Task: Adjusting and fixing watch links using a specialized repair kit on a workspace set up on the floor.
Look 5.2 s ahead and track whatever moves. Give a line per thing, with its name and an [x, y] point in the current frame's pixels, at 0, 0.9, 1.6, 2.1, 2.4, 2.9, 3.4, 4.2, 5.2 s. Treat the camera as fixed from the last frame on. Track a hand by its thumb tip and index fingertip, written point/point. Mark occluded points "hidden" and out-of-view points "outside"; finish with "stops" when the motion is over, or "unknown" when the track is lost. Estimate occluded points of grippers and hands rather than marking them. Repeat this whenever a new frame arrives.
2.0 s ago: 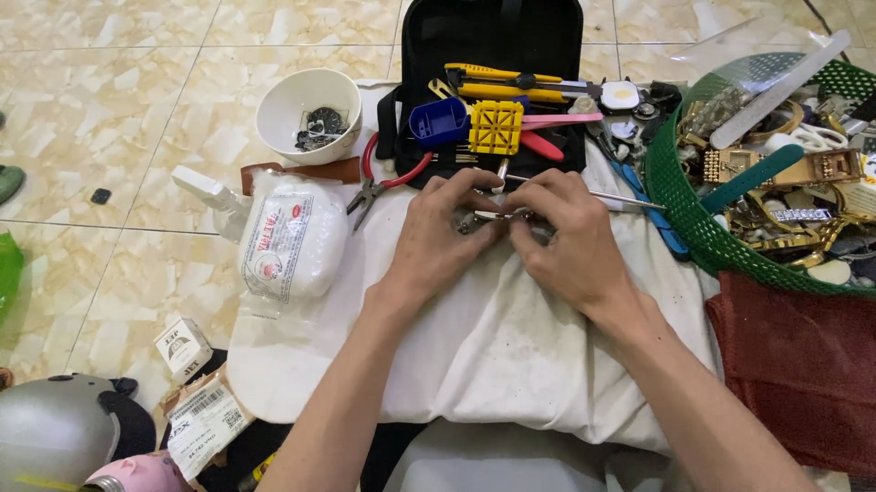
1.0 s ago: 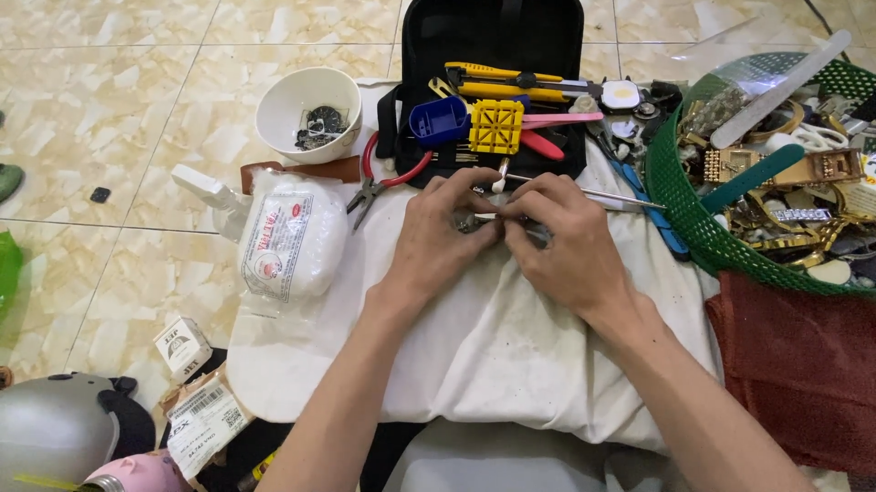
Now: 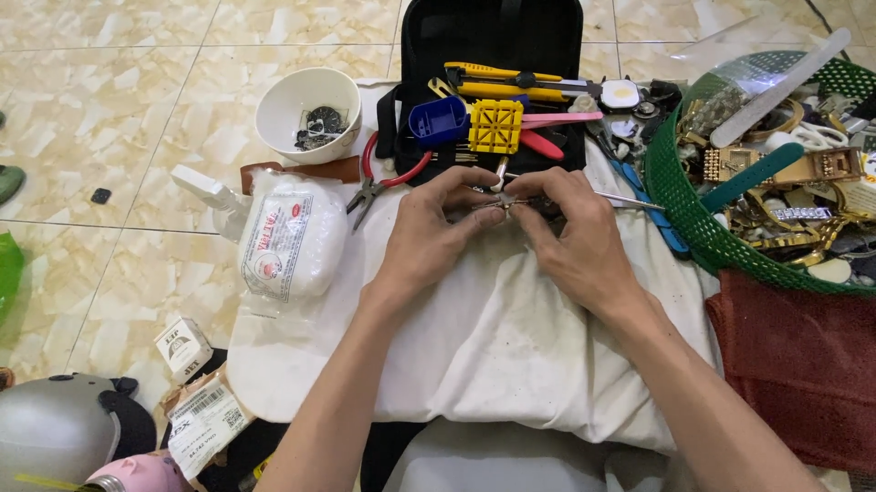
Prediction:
right hand: [519, 210]/[507, 190] [515, 212]/[500, 188] [512, 209]/[506, 192] [512, 215]/[505, 194] [509, 217]/[509, 194] [508, 217]/[505, 194] [508, 224]/[505, 194] [515, 213]/[509, 197] [518, 210]/[515, 206]

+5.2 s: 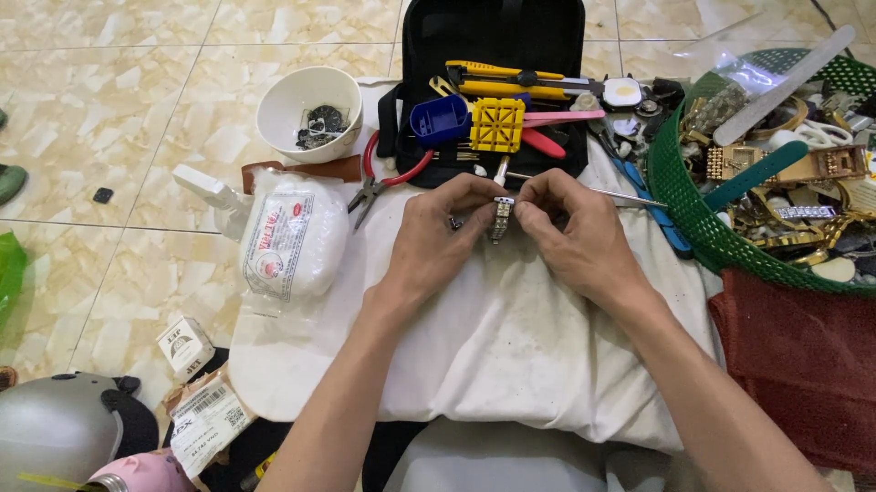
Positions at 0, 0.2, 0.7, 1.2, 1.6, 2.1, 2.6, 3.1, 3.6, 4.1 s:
left hand: [491, 212]/[507, 192] [491, 213]/[507, 191] [512, 233]/[510, 185] [512, 224]/[511, 189] [515, 233]/[499, 192] [508, 221]/[502, 196] [501, 218]/[507, 200] [501, 217]/[503, 200] [495, 195]/[494, 178] [500, 195]/[499, 186]

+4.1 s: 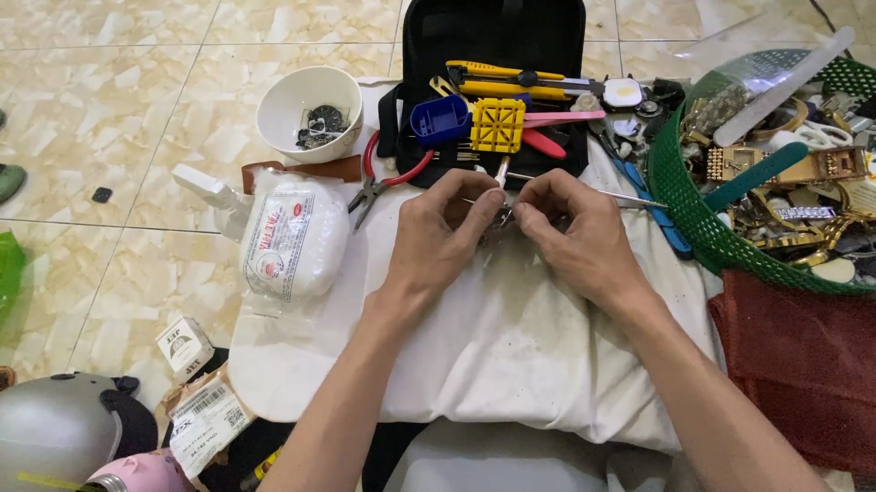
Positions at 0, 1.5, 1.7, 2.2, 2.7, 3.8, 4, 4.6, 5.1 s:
left hand: [499, 197]/[498, 187] [509, 228]/[511, 198] [510, 227]/[510, 199] [505, 227]/[507, 198] [507, 213]/[509, 183] [510, 212]/[500, 184] [507, 211]/[497, 183] [510, 215]/[497, 189] [505, 207]/[494, 183]

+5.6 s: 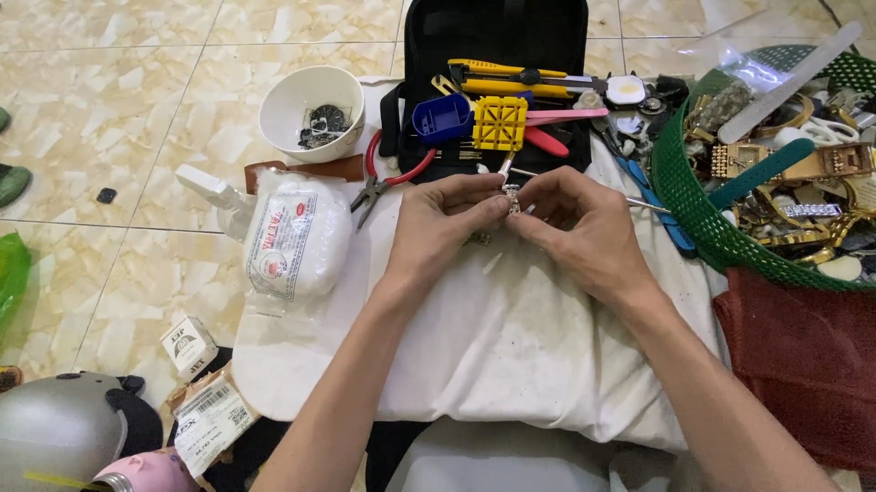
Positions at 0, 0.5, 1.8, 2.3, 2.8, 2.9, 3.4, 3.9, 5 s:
left hand: [510, 208]/[501, 179] [499, 204]/[507, 184] [525, 220]/[517, 188] [527, 219]/[519, 182] [521, 219]/[510, 176] [520, 219]/[509, 177] [524, 222]/[506, 178] [524, 222]/[509, 178] [521, 213]/[517, 187]
right hand: [512, 224]/[519, 200] [520, 218]/[530, 203] [536, 199]/[546, 183] [529, 210]/[529, 183] [528, 205]/[523, 187] [529, 205]/[522, 187] [529, 208]/[526, 191] [531, 207]/[524, 190] [536, 200]/[527, 199]

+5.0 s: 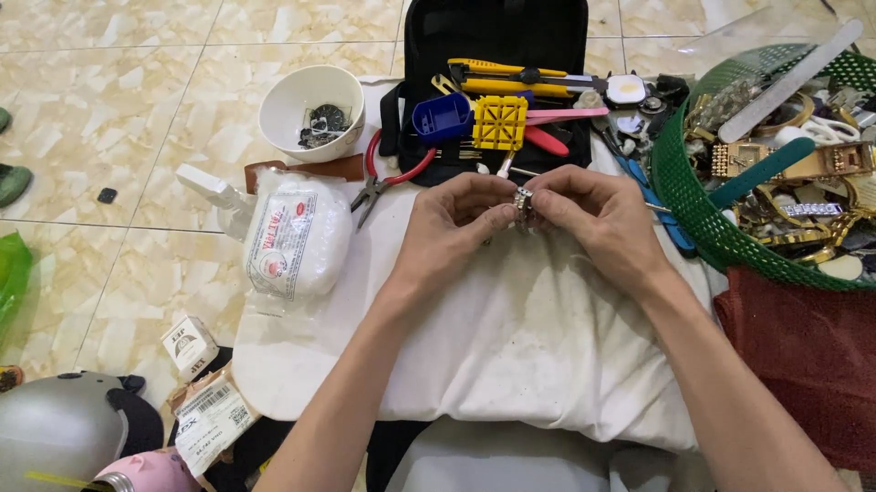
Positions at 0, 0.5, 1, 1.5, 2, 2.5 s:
small watchmaker's hammer with metal handle: [524, 172] [524, 172] [524, 172] [524, 172] [547, 187] [552, 184]
left hand: [521, 212]/[517, 187] [526, 212]/[517, 185] [502, 212]/[502, 199] [510, 220]/[510, 208] stops
right hand: [537, 199]/[528, 198] [533, 194]/[527, 195] [531, 199]/[522, 196] [562, 180]/[565, 169] [551, 184]/[561, 186] [564, 180]/[560, 181]

